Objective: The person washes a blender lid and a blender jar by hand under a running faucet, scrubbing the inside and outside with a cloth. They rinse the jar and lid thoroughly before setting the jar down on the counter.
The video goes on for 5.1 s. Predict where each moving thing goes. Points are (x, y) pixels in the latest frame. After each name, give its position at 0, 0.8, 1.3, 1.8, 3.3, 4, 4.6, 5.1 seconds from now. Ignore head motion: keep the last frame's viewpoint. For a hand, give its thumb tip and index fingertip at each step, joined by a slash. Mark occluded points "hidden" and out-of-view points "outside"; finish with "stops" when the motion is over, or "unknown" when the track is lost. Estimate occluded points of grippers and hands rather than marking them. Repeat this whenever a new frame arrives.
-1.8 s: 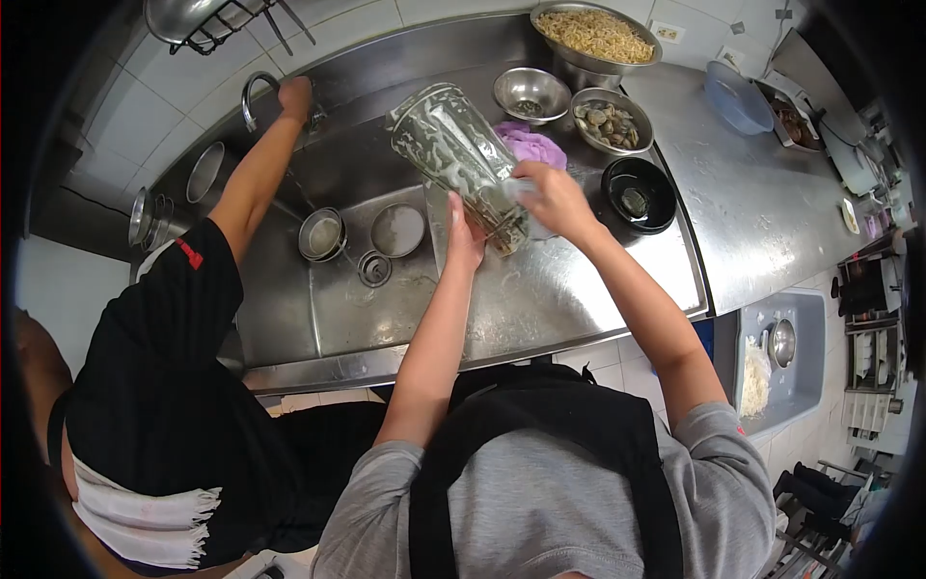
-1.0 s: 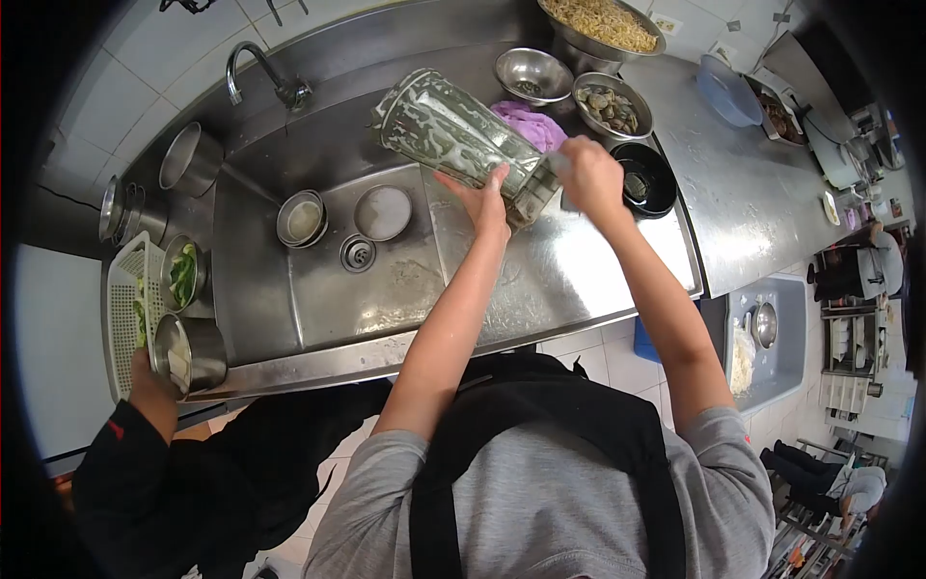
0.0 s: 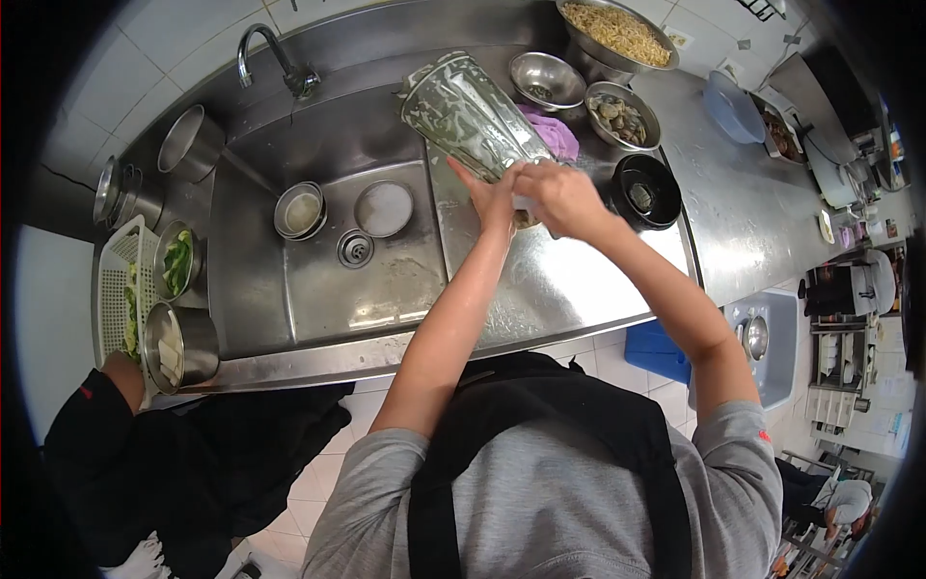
clear blender jar: (475, 130) (486, 134) (485, 132) (483, 130) (492, 139) (506, 133) (496, 143) (482, 136)
gray-green scrubbing cloth: (524, 195) (561, 210) (580, 193) (544, 219) (607, 198) (580, 212) (588, 208) (531, 234)
right hand: (536, 199)/(521, 186) (564, 212)/(567, 194) (582, 186)/(586, 174) (547, 210)/(545, 196) (606, 179)/(612, 170) (573, 205)/(581, 184) (590, 192)/(596, 181) (548, 209)/(544, 194)

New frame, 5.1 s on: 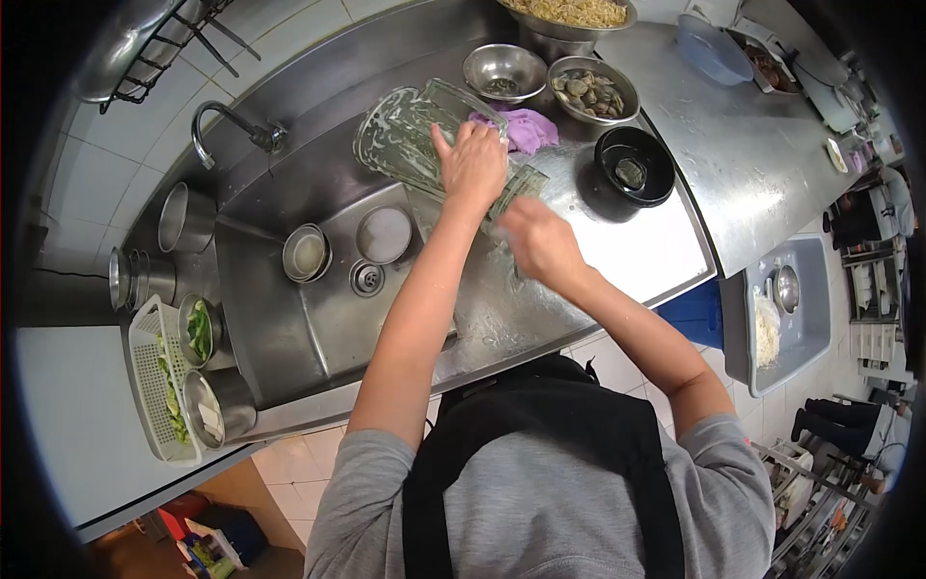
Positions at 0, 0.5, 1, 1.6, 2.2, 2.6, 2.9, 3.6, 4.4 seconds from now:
clear blender jar: (441, 155) (440, 158) (450, 165) (442, 169) (436, 164) (436, 162) (434, 162) (432, 162) (411, 156)
gray-green scrubbing cloth: (511, 246) (575, 202) (562, 256) (527, 248) (524, 251) (523, 241) (517, 247) (522, 242) (503, 184)
left hand: (502, 144)/(492, 140) (505, 138)/(493, 141) (479, 134)/(482, 139) (479, 141)/(480, 149) (479, 144)/(480, 147) (483, 140)/(482, 143) (479, 139)/(482, 146) (483, 140)/(476, 143) (369, 125)/(398, 129)
right hand: (524, 216)/(515, 201) (574, 179)/(574, 172) (561, 235)/(550, 222) (527, 220)/(523, 205) (529, 227)/(519, 207) (526, 212)/(533, 197) (522, 211)/(519, 202) (517, 212)/(514, 203) (512, 200)/(500, 177)

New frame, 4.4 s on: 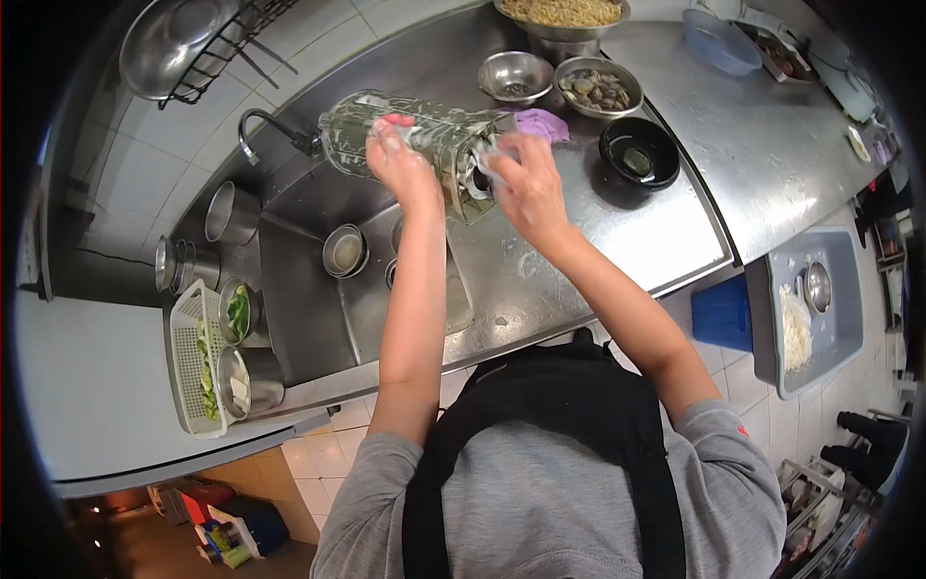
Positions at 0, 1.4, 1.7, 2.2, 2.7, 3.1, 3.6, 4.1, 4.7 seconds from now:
clear blender jar: (415, 145) (388, 157) (396, 170) (376, 237) (403, 245) (394, 238) stops
gray-green scrubbing cloth: (493, 164) (488, 181) (508, 215) (455, 255) (446, 221) (446, 214) (441, 220) (457, 233) (452, 232)
left hand: (378, 121)/(403, 124) (318, 184)/(334, 177) (324, 192)/(338, 182) (313, 256)/(316, 248) (351, 244)/(347, 246) (342, 226)/(345, 228) (337, 230)/(346, 231) (342, 237)/(346, 241) (336, 233)/(345, 235)
right hand: (503, 178)/(488, 157) (498, 182)/(492, 168) (493, 184)/(490, 164) (436, 229)/(430, 214) (443, 215)/(437, 193) (448, 207)/(442, 189) (447, 216)/(446, 194) (448, 218)/(461, 201) (450, 221)/(452, 203)

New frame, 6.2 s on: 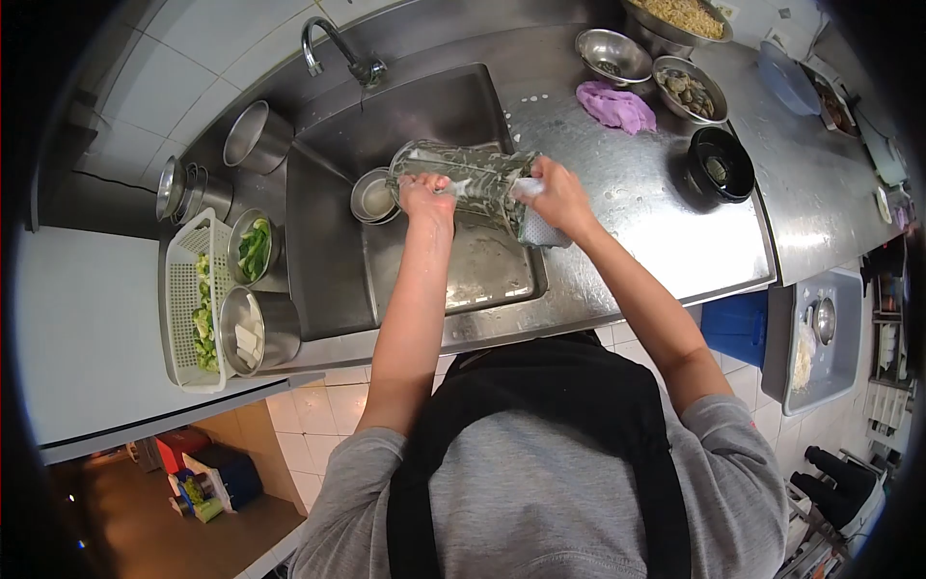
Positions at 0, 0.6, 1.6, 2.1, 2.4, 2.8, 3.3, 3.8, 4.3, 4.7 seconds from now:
gray-green scrubbing cloth: (537, 217) (552, 213) (543, 223) (565, 197) (554, 189) (590, 191) (554, 202) (559, 206) (571, 213) (553, 209)
right hand: (516, 192)/(538, 176) (539, 187)/(556, 180) (558, 225)/(543, 214) (579, 206)/(562, 191) (571, 202)/(555, 186) (585, 186)/(580, 172) (547, 187)/(553, 182) (551, 188)/(556, 173) (569, 191)/(577, 180) (550, 192)/(555, 184)

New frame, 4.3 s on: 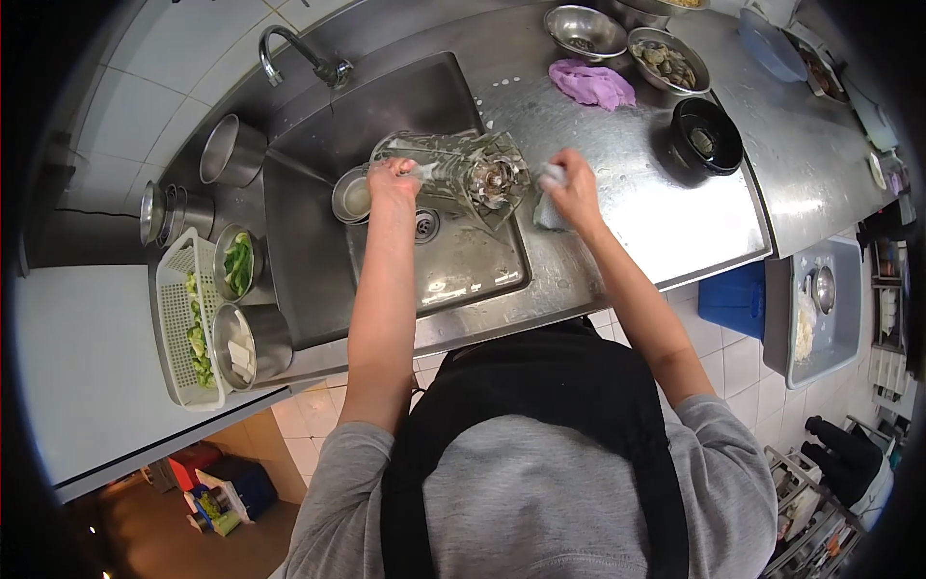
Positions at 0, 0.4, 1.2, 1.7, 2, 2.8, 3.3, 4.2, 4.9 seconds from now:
gray-green scrubbing cloth: (550, 198) (531, 196) (536, 214) (552, 222) (541, 223) (572, 224) (544, 255) (576, 210) (539, 216)
left hand: (383, 160)/(382, 165) (379, 163)/(381, 167) (383, 160)/(386, 164) (397, 151)/(396, 151) (396, 149)/(398, 149) (403, 147)/(401, 146) (396, 153)/(400, 151) (398, 156)/(401, 155) (394, 157)/(397, 160)
right hand: (546, 175)/(554, 163) (527, 178)/(532, 169) (527, 187)/(534, 179) (547, 191)/(550, 168) (530, 186)/(533, 173) (571, 192)/(573, 178) (547, 237)/(557, 214) (567, 197)/(572, 161) (532, 199)/(533, 188)

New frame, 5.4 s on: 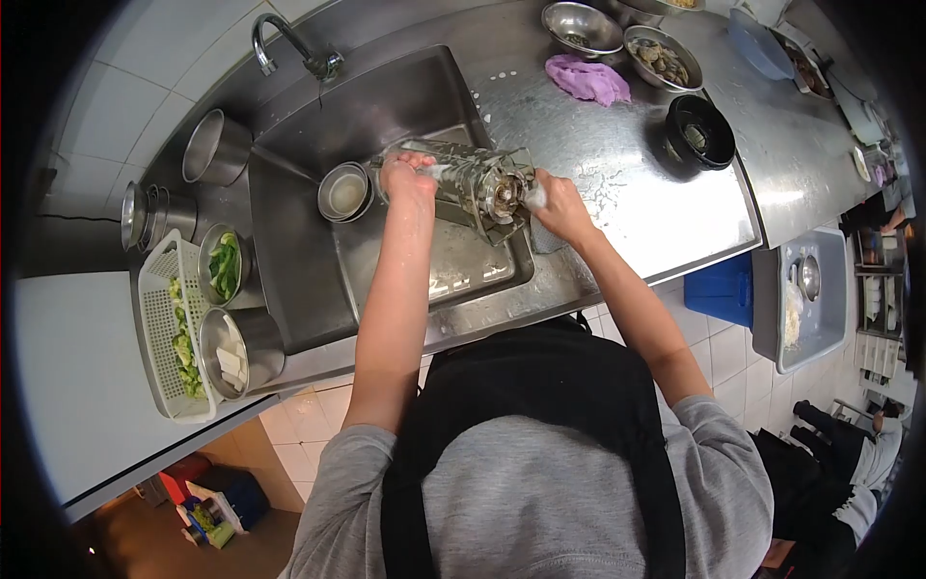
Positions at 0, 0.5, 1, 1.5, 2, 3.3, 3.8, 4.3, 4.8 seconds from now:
clear blender jar: (460, 185) (467, 201) (467, 188) (464, 177) (442, 142) (372, 135) (398, 136) (388, 146) (384, 148)
gray-green scrubbing cloth: (540, 214) (560, 222) (554, 222) (562, 217) (595, 215) (522, 195) (564, 185) (522, 168) (524, 176)
left hand: (394, 152)/(397, 154) (402, 155)/(407, 155) (400, 143)/(409, 146) (402, 133)/(412, 139) (359, 138)/(376, 148) (290, 184)/(299, 200) (321, 134)/(355, 117) (326, 130)/(371, 108) (327, 122)/(371, 110)
right hand: (532, 200)/(537, 181) (543, 206)/(540, 184) (548, 210)/(548, 189) (547, 195)/(547, 176) (591, 187)/(583, 178) (531, 185)/(517, 148) (566, 197)/(565, 163) (508, 174)/(516, 139) (506, 165)/(511, 146)

